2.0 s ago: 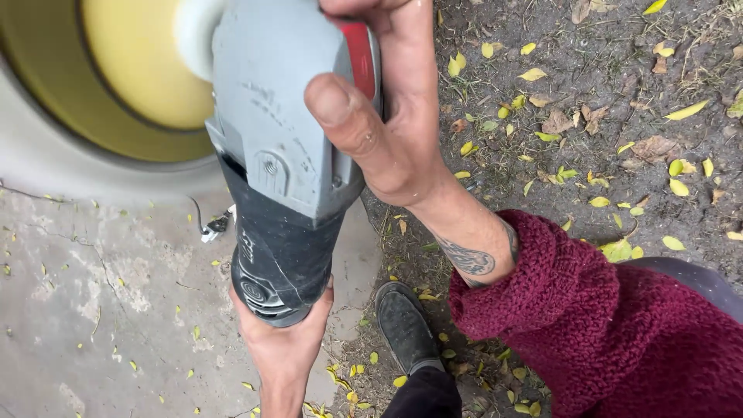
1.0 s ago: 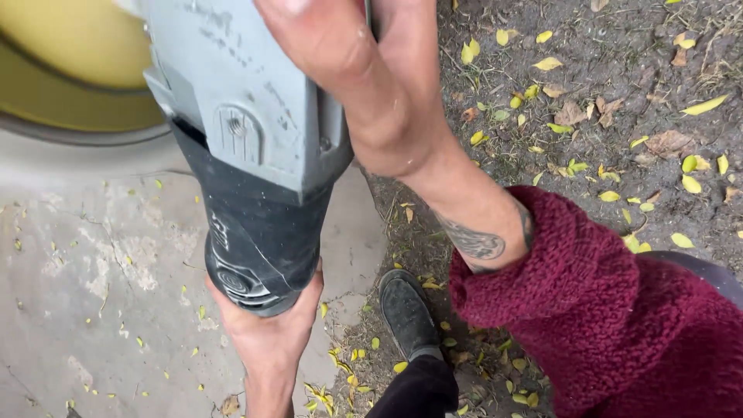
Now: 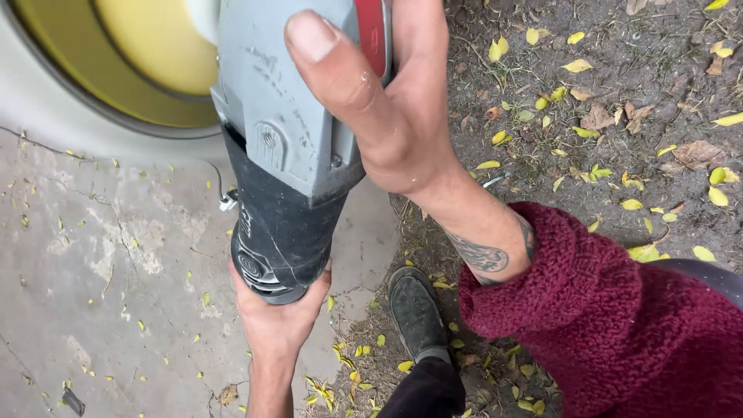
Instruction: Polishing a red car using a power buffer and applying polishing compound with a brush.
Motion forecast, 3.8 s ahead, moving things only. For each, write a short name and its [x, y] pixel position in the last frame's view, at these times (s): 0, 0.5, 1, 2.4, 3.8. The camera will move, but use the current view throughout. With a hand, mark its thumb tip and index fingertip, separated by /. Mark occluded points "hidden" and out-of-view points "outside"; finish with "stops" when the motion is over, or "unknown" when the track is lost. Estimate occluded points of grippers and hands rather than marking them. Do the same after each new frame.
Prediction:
left hand: [325, 264]/[252, 231] [339, 289]/[285, 267] [339, 262]/[257, 224] [339, 278]/[267, 249] [311, 283]/[256, 257]
right hand: [316, 51]/outside [328, 138]/[334, 101] [367, 16]/outside [346, 99]/[344, 38] [353, 134]/[350, 107]

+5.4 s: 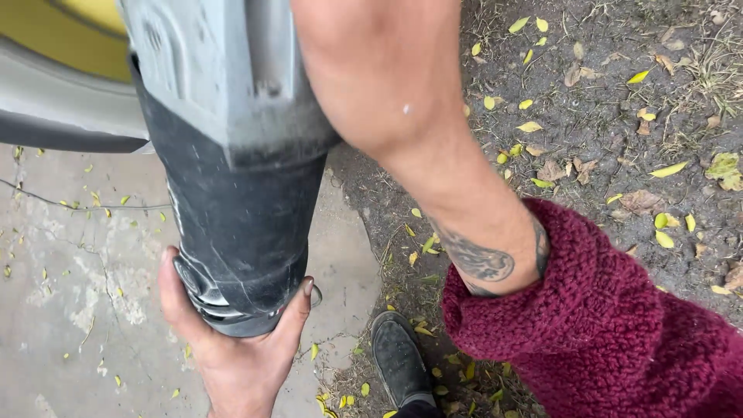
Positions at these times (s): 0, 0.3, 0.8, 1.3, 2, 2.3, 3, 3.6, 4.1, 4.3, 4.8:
left hand: [303, 290]/[161, 257] [324, 324]/[226, 307] [326, 317]/[217, 290] [331, 313]/[218, 296] [324, 273]/[216, 247] [310, 256]/[194, 229] [315, 291]/[245, 260] [303, 263]/[207, 226] [319, 304]/[258, 269] [310, 304]/[238, 270] [226, 300]/[92, 314]
right hand: [238, 4]/[247, 10] [269, 133]/[256, 117] [241, 56]/[233, 53] [239, 54]/[237, 50] [167, 40]/[172, 34] [137, 46]/[112, 31] [308, 159]/[299, 145] [114, 84]/[154, 99] [302, 186]/[300, 168] [265, 184]/[266, 164] [50, 219]/[59, 173]

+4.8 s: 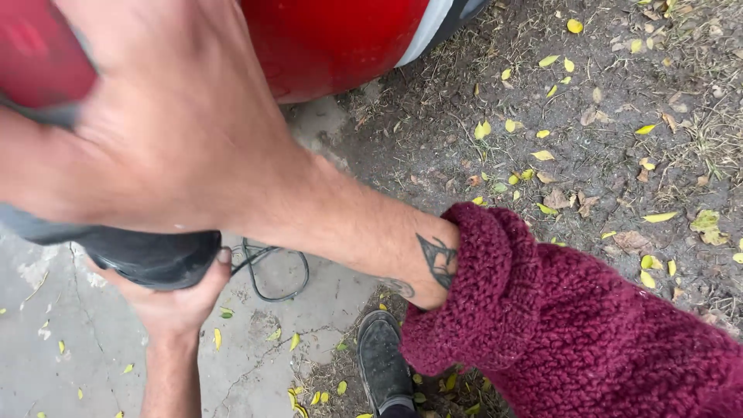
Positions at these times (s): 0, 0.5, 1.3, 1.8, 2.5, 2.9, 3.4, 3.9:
left hand: [227, 260]/[89, 243] [290, 286]/[229, 239] [259, 264]/[158, 208] [283, 280]/[204, 230] [215, 363]/[95, 300] outside/[94, 269] [433, 156]/outside outside
right hand: [154, 92]/[165, 50] [336, 151]/[329, 139] [306, 71]/[299, 39] [359, 120]/[342, 96] [377, 10]/[384, 15] outside/[439, 6] outside outside

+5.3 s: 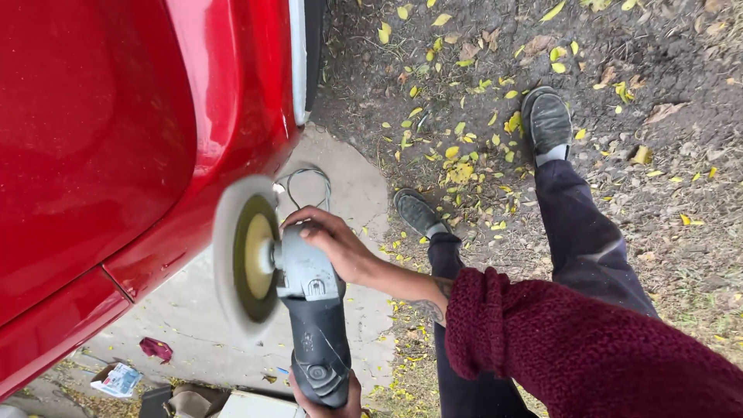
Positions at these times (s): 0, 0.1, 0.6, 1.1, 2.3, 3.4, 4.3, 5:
left hand: [350, 375]/[286, 374] [344, 365]/[280, 355] [347, 319]/[276, 310] [366, 304]/[298, 281] [477, 230]/[384, 195] outside outside outside
right hand: [304, 238]/[287, 231] [311, 223]/[294, 216] [322, 156]/[295, 142] [338, 128]/[316, 116] outside outside outside outside

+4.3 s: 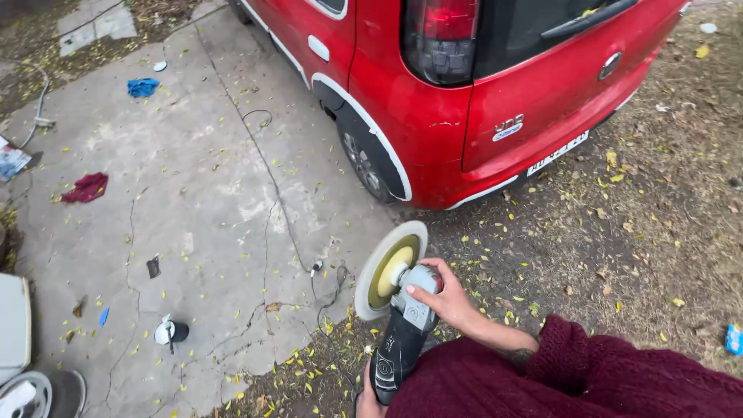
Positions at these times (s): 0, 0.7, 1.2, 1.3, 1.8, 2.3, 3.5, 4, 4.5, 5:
left hand: [401, 389]/[368, 355] outside/[329, 366] outside/[342, 373] outside/[340, 369] [369, 388]/[348, 344] [363, 378]/[340, 328] [300, 305]/[288, 306] [300, 314]/[285, 319] [350, 271]/[374, 263] [497, 369]/[541, 379]
right hand: [410, 289]/[418, 264] [391, 342]/[416, 319] [409, 360]/[434, 337] [409, 350]/[433, 328] [403, 299]/[417, 275] [384, 270]/[392, 246] [305, 252]/[311, 246] [313, 245]/[316, 242] [321, 185]/[320, 177] [343, 198]/[345, 175]

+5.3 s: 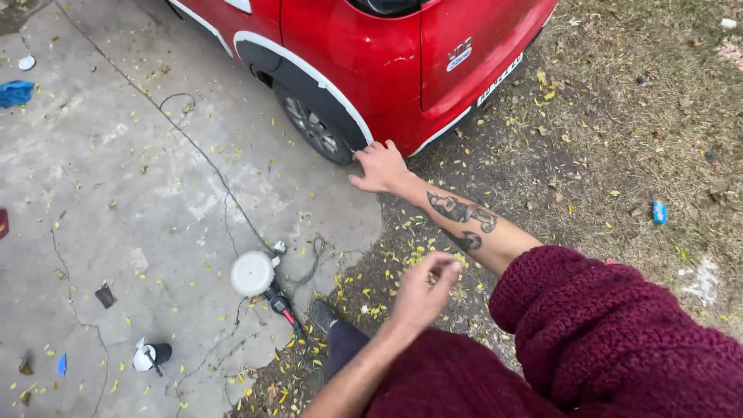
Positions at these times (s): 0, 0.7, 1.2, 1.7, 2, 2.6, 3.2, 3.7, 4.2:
black polishing compound jar with white lid: [152, 355] [152, 355] [152, 355] [152, 355] [152, 355] [152, 355] [166, 356] [147, 390] [221, 417]
brush with black handle and white-coated bristles: [150, 356] [150, 356] [150, 356] [150, 356] [150, 356] [150, 356] [165, 352] [146, 383] outside
left hand: [457, 268]/[457, 264] [398, 221]/[407, 216] [355, 282]/[361, 266] [223, 403]/[214, 377] outside outside [186, 346]/[149, 360] [172, 395]/[133, 381] outside/[190, 388]
right hand: [354, 181]/[360, 159] outside [348, 310]/[334, 264] [290, 333]/[287, 293] [216, 388]/[210, 349] [150, 372]/[145, 340] [188, 336]/[188, 317] [205, 389]/[201, 354] outside/[239, 379]

